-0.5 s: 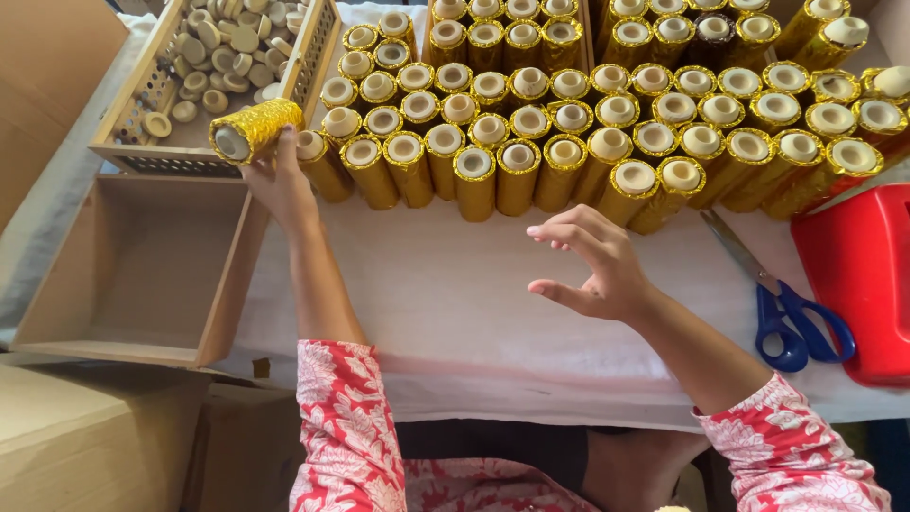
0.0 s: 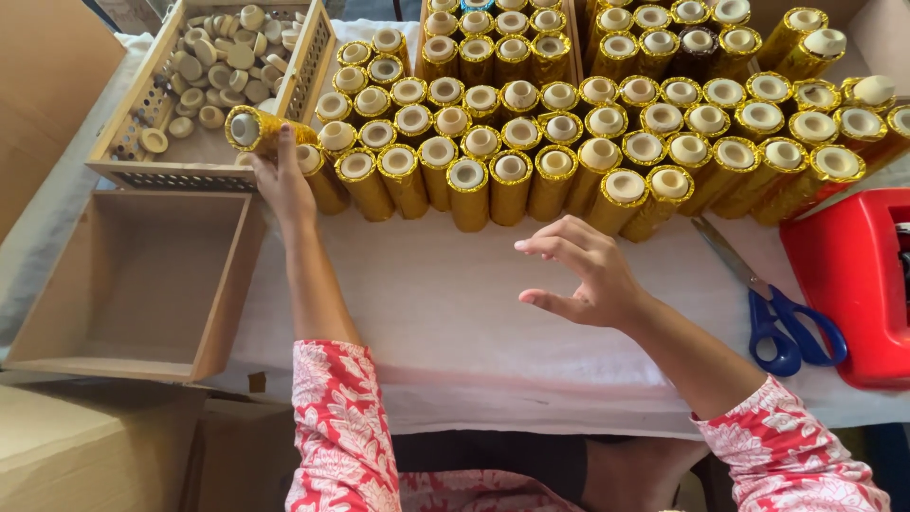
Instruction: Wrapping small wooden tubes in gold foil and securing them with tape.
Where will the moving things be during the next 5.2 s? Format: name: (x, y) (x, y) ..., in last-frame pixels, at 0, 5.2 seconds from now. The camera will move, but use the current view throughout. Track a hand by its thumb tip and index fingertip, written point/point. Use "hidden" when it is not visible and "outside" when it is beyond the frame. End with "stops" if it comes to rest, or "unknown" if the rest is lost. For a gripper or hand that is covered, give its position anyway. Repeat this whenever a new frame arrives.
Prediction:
gold foil-wrapped tube: (270, 134) (296, 143)
left hand: (282, 129)/(260, 135) outside/(162, 508)
right hand: (517, 298)/(522, 246) (528, 340)/(538, 294)

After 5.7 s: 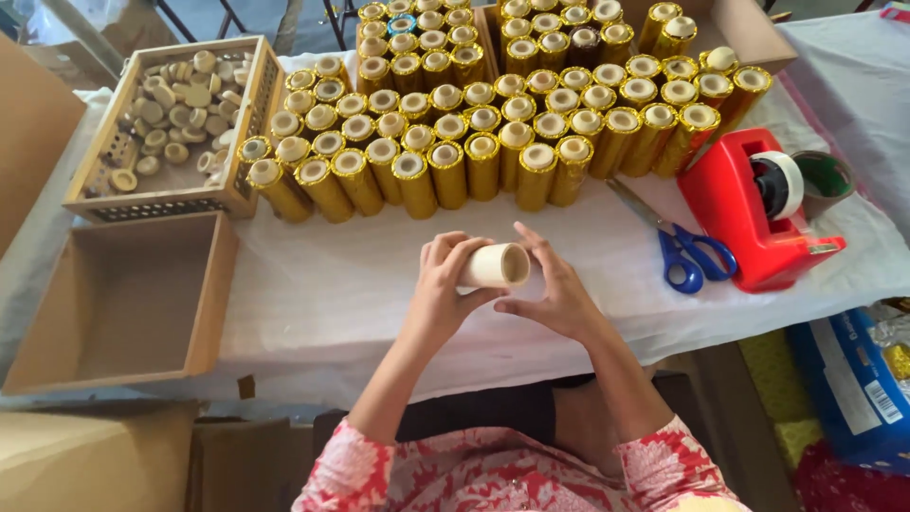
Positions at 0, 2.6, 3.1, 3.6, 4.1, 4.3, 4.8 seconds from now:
bare wooden tube: (492, 266) (535, 245) (530, 244) (531, 246) (527, 233) (521, 218) (521, 218)
gold foil sheet with silver back: hidden hidden hidden (272, 465) (502, 196) (477, 195) (476, 203)
right hand: (496, 307)/(516, 226) (515, 263)/(537, 234) (512, 263)/(533, 233) (510, 266)/(537, 230) (512, 265)/(540, 225) (533, 256)/(548, 207) (505, 175)/(496, 173)

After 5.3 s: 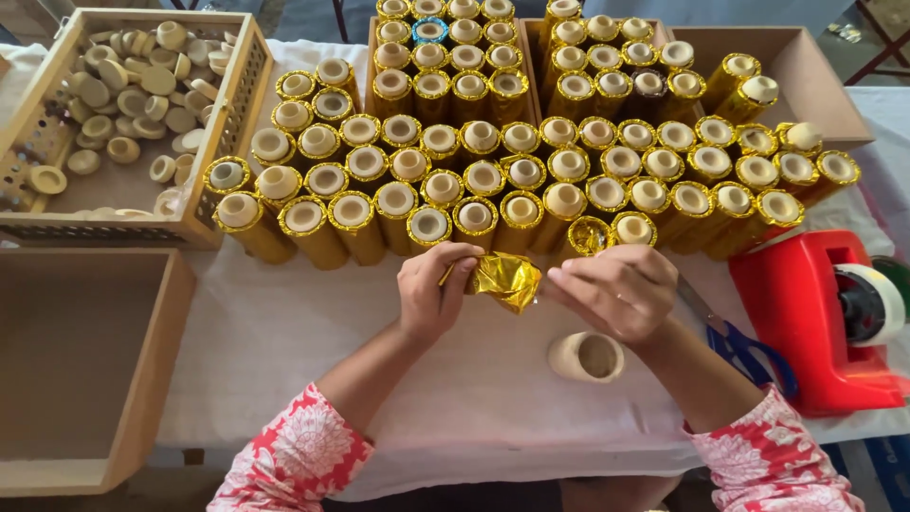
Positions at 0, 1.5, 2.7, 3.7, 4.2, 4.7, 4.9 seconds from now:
gold foil sheet with silver back: (505, 279) (525, 232) (536, 254) (537, 251) stops
left hand: (471, 254)/(474, 250) (473, 259)/(467, 253) (526, 316)/(509, 256) (511, 276)/(512, 259) (516, 276)/(514, 253) (512, 270)/(512, 258) (508, 269)/(508, 259)
right hand: (546, 276)/(558, 272) (564, 274)/(594, 231) (557, 258)/(552, 255) (531, 280)/(565, 265) (546, 266)/(563, 267) (541, 271)/(552, 265) (533, 284)/(554, 267)

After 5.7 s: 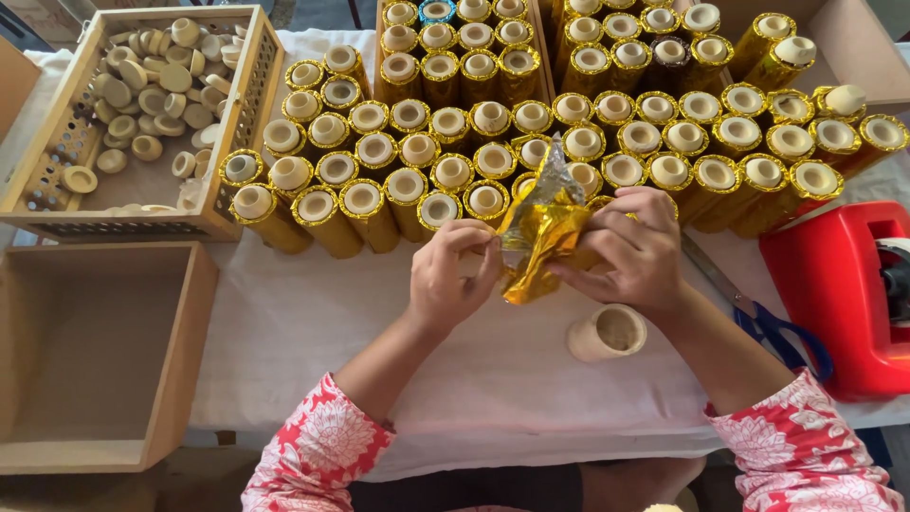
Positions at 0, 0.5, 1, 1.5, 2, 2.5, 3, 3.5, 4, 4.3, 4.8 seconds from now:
bare wooden tube: (607, 333) (607, 333) (607, 333) (607, 333) (607, 333) (607, 333) (607, 333) (607, 333) (663, 361) (791, 372) (586, 384)
gold foil sheet with silver back: (542, 232) (540, 225) (535, 238) (537, 255) (538, 270) (552, 306) (555, 292) (566, 272) (574, 349) (578, 395) (587, 315)
left hand: (497, 238)/(479, 232) (495, 245)/(487, 234) (488, 259)/(490, 239) (530, 270)/(499, 233) (522, 361)/(530, 258) (537, 294)/(543, 274) (525, 279)/(544, 262) (505, 279)/(503, 268) (549, 342)/(552, 319) (556, 369)/(568, 355) (561, 321)/(566, 303)
right hand: (549, 262)/(587, 246) (565, 294)/(596, 230) (574, 232)/(580, 210) (584, 230)/(579, 226) (582, 251)/(571, 250) (571, 260)/(561, 256) (587, 244)/(597, 233) (641, 307)/(650, 265) (627, 379)/(661, 328) (770, 389)/(832, 387) (586, 415)/(609, 370)

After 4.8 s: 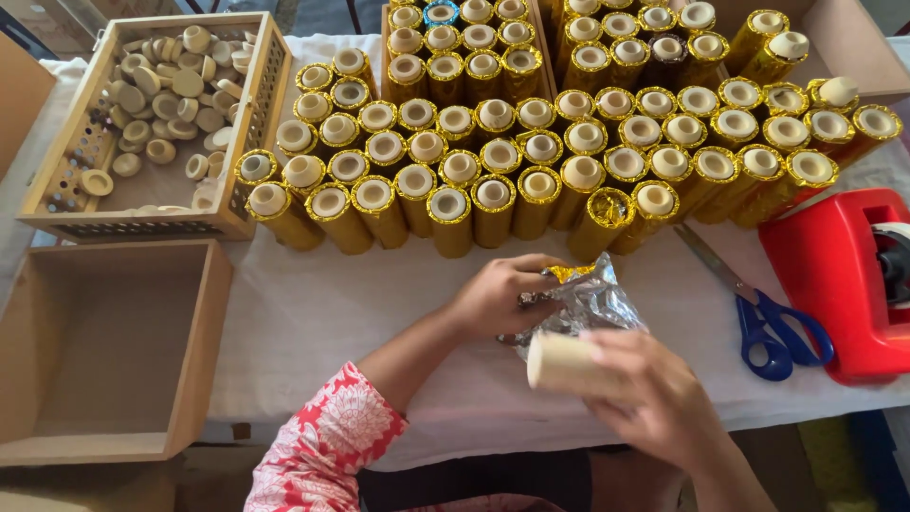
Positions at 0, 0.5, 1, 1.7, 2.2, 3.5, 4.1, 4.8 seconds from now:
bare wooden tube: (583, 367) (559, 356) (561, 357) (560, 355) (560, 353) (570, 334) (584, 324) (556, 335)
gold foil sheet with silver back: (583, 303) (559, 308) (560, 312) (560, 309) (560, 306) (581, 282) (560, 289) (555, 294)
round wooden cap: (605, 266) (605, 266) (638, 284) (620, 240) (606, 207) stops
left hand: (558, 309)/(562, 292) (543, 346)/(571, 285) (545, 346)/(574, 286) (546, 341)/(572, 285) (549, 330)/(575, 277) (537, 296)/(548, 264) (537, 291)/(551, 256) (492, 285)/(488, 290)
right hand: (584, 398)/(604, 353) (646, 281)/(648, 280) (625, 297)/(632, 252) (589, 222)/(584, 199) (585, 257)/(595, 211) (571, 363)/(570, 309) (582, 360)/(587, 303) (561, 359)/(576, 316)

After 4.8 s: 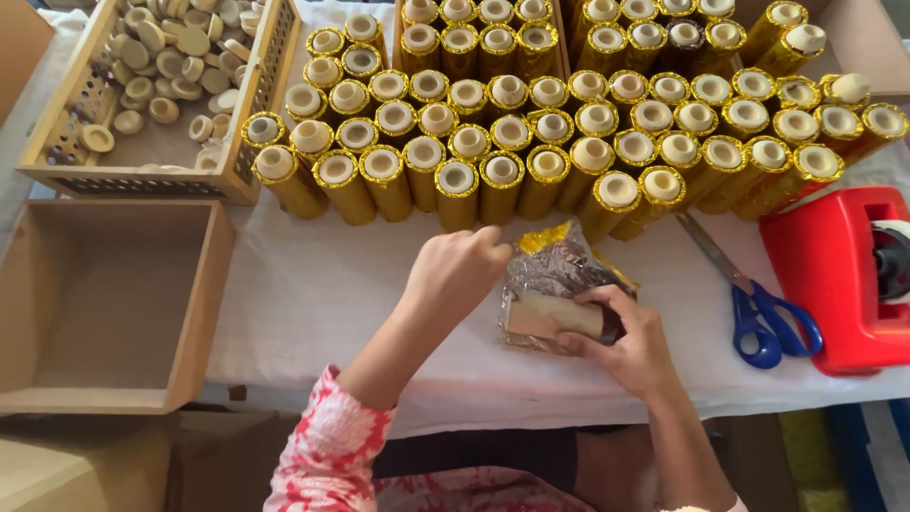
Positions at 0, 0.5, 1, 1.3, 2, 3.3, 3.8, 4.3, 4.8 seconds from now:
bare wooden tube: (557, 319) (551, 318) (552, 319) (551, 314) (549, 306) (541, 315) stops
gold foil sheet with silver back: (559, 277) (572, 295) (577, 298) (570, 285) (563, 279) (555, 281) (548, 292) (551, 299) (550, 301)
left hand: (497, 266)/(492, 270) (502, 358)/(515, 314) (502, 353)/(524, 302) (499, 337)/(523, 300) (499, 332)/(519, 289) (508, 343)/(514, 297) (509, 345)/(506, 302) (507, 343)/(494, 311) (504, 334)/(495, 307)
right hand: (561, 342)/(579, 301) (562, 331)/(578, 295) (570, 320)/(580, 293) (571, 321)/(578, 293) (547, 356)/(563, 289) (557, 341)/(565, 306) (571, 329)/(569, 304) (603, 309)/(604, 299) (634, 313)/(641, 310)

